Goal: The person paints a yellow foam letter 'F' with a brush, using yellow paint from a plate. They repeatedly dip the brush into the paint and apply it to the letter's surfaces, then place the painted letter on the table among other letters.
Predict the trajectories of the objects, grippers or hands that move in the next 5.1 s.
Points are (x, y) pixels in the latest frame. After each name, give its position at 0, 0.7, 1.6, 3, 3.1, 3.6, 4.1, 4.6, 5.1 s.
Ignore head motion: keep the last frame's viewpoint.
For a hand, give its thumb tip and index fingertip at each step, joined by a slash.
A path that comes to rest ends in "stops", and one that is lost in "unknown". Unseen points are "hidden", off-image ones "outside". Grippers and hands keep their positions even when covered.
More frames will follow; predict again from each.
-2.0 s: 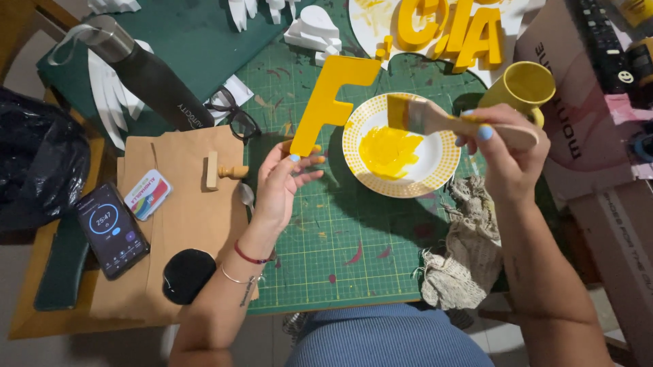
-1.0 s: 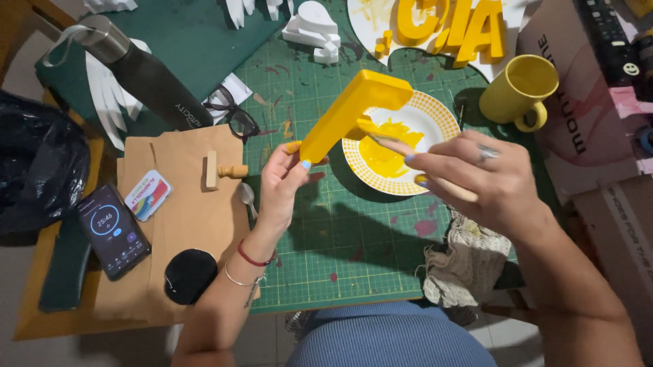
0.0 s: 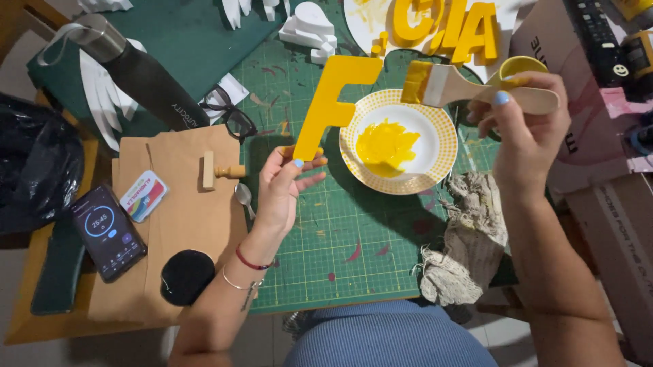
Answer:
yellow foam letter F: (329, 102) (334, 107) (346, 112) (357, 120) (359, 121) (362, 123) (344, 110) (336, 103) (338, 108)
wooden-handled paintbrush: (474, 92) (426, 125) (415, 133) (447, 116) (452, 115) (449, 120) (463, 118) (425, 135) (413, 124)
left hand: (299, 158)/(302, 147) (304, 159)/(305, 149) (301, 164)/(321, 159) (329, 189)/(347, 179) (329, 187)/(347, 178) (330, 189)/(347, 180) (320, 176)/(327, 164) (314, 167)/(313, 154) (312, 168)/(315, 158)
right hand: (499, 93)/(514, 85) (436, 136)/(436, 124) (432, 147)/(424, 139) (474, 128)/(463, 111) (478, 128)/(470, 111) (481, 138)/(471, 126) (498, 135)/(481, 119) (440, 147)/(430, 142) (417, 136)/(411, 128)

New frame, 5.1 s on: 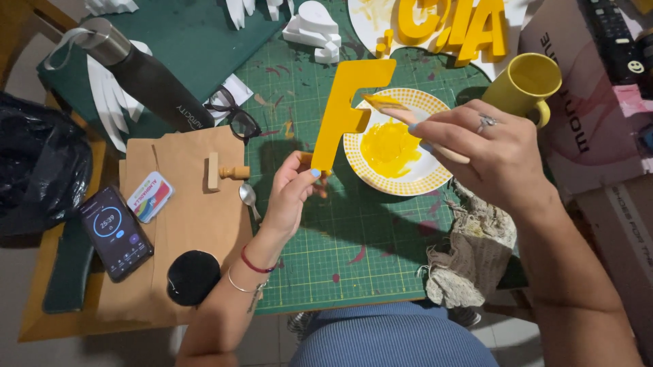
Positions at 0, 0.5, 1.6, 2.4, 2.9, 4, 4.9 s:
yellow foam letter F: (343, 109) (341, 109) (347, 116) (356, 123) (355, 120) (335, 105) (336, 107)
wooden-handled paintbrush: (418, 126) (412, 129) (444, 102) (493, 71) (518, 40) (389, 190) (402, 130)
right hand: (422, 138)/(416, 130) (421, 143)/(412, 133) (457, 107)/(448, 99) (519, 55)/(502, 39) (578, 4)/(556, 19) (392, 210)/(386, 201) (406, 140)/(395, 140)

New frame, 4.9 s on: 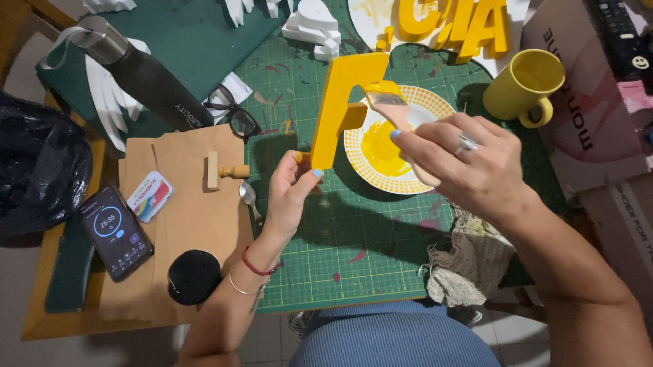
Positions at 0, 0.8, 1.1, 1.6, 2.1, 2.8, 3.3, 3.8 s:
yellow foam letter F: (337, 105) (351, 115) (323, 97) (321, 99) (334, 100) stops
wooden-handled paintbrush: (404, 128) (417, 161) (433, 171) (419, 144) (408, 151) (354, 174) (371, 202) (423, 147)
left hand: (320, 171)/(320, 159) (318, 167)/(313, 151) (309, 162)/(306, 146) (320, 169)/(323, 156) (326, 168)/(322, 157) (326, 168)/(319, 159) (323, 165)/(320, 155) (318, 167)/(317, 154)
right hand: (409, 139)/(397, 138) (425, 180)/(417, 169) (440, 192)/(437, 174) (434, 152)/(431, 151) (430, 170)/(415, 173) (368, 193)/(353, 187) (388, 220)/(369, 216) (426, 165)/(427, 158)

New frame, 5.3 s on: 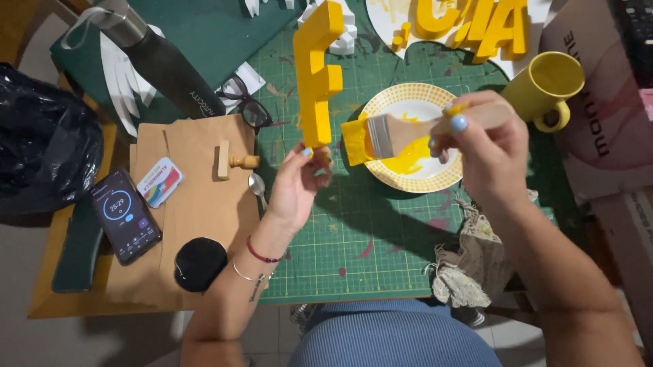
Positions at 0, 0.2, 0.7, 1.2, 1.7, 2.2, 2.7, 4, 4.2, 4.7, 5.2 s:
yellow foam letter F: (315, 76) (327, 81) (333, 83) (328, 87) (321, 94) (321, 105) (321, 114) (347, 88) (348, 87) (350, 90) (342, 89)
wooden-handled paintbrush: (420, 129) (404, 122) (410, 118) (428, 114) (418, 128) (393, 140) (397, 153) (441, 123) (438, 127) (436, 122) (434, 130)
left hand: (309, 151)/(317, 139) (321, 159)/(333, 148) (324, 163)/(341, 151) (322, 162)/(338, 154) (325, 166)/(342, 156) (323, 176)/(342, 173) (324, 192)/(340, 190) (333, 164)/(354, 154) stops
right hand: (456, 117)/(451, 113) (439, 111)/(433, 103) (446, 107)/(443, 96) (465, 99)/(463, 91) (434, 160)/(441, 150) (405, 168)/(405, 168) (415, 182)/(414, 174) (489, 96)/(477, 110) (483, 98)/(472, 113) (474, 104)/(466, 113) (473, 122)/(464, 124)

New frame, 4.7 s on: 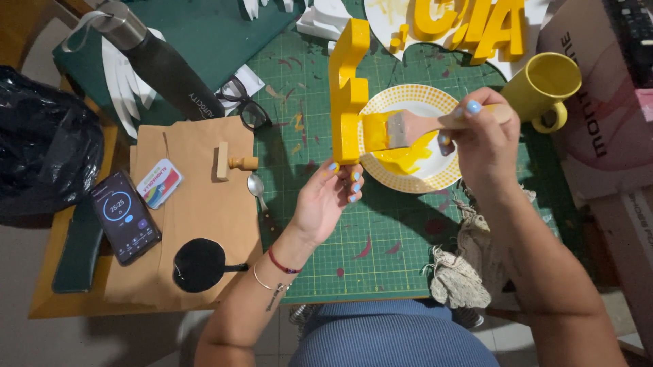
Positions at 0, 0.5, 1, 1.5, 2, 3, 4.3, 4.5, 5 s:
yellow foam letter F: (348, 92) (339, 91) (324, 84) (322, 83) (318, 80) (339, 81) (353, 91) (353, 96) (351, 97)
wooden-handled paintbrush: (434, 123) (431, 131) (436, 125) (421, 137) (405, 163) (396, 167) (367, 175) stops
left hand: (335, 167)/(356, 155) (335, 165)/(353, 152) (333, 160)/(338, 152) (330, 156)/(330, 144) (328, 152)/(325, 143) (341, 156)/(345, 146) (320, 159)/(302, 141) stops
right hand: (471, 105)/(463, 114) (470, 122)/(461, 125) (475, 114)/(467, 120) (445, 150)/(432, 134) (420, 172)/(407, 163) (412, 177)/(396, 171) (378, 200)/(370, 192) (380, 203)/(372, 192) (384, 206)/(375, 193)

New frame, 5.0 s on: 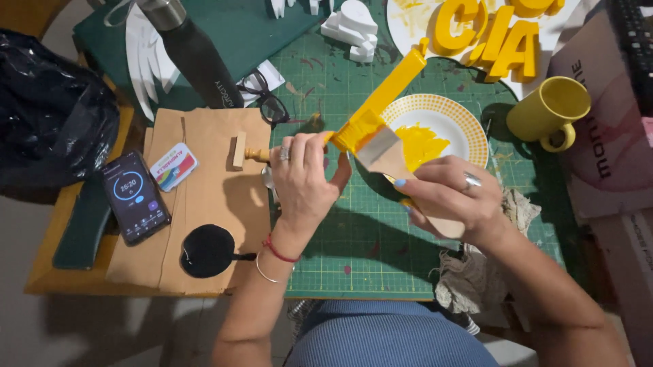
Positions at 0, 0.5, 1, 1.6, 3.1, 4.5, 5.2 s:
yellow foam letter F: (382, 98) (379, 101) (374, 99) (376, 94) (396, 107) (389, 112) (383, 107)
wooden-handled paintbrush: (398, 173) (418, 176) (433, 177) (460, 165) (427, 123) (524, 100) (446, 125)
left hand: (343, 151)/(328, 135) (341, 151)/(327, 134) (333, 150)/(319, 137) (341, 151)/(336, 142) (351, 162)/(345, 151) (341, 153)/(343, 152) (342, 154)/(343, 155)
right hand: (408, 202)/(401, 188) (424, 202)/(416, 185) (447, 197)/(434, 180) (477, 174)/(464, 164) (445, 116)/(442, 137) (554, 74)/(537, 79) (431, 126)/(440, 125)

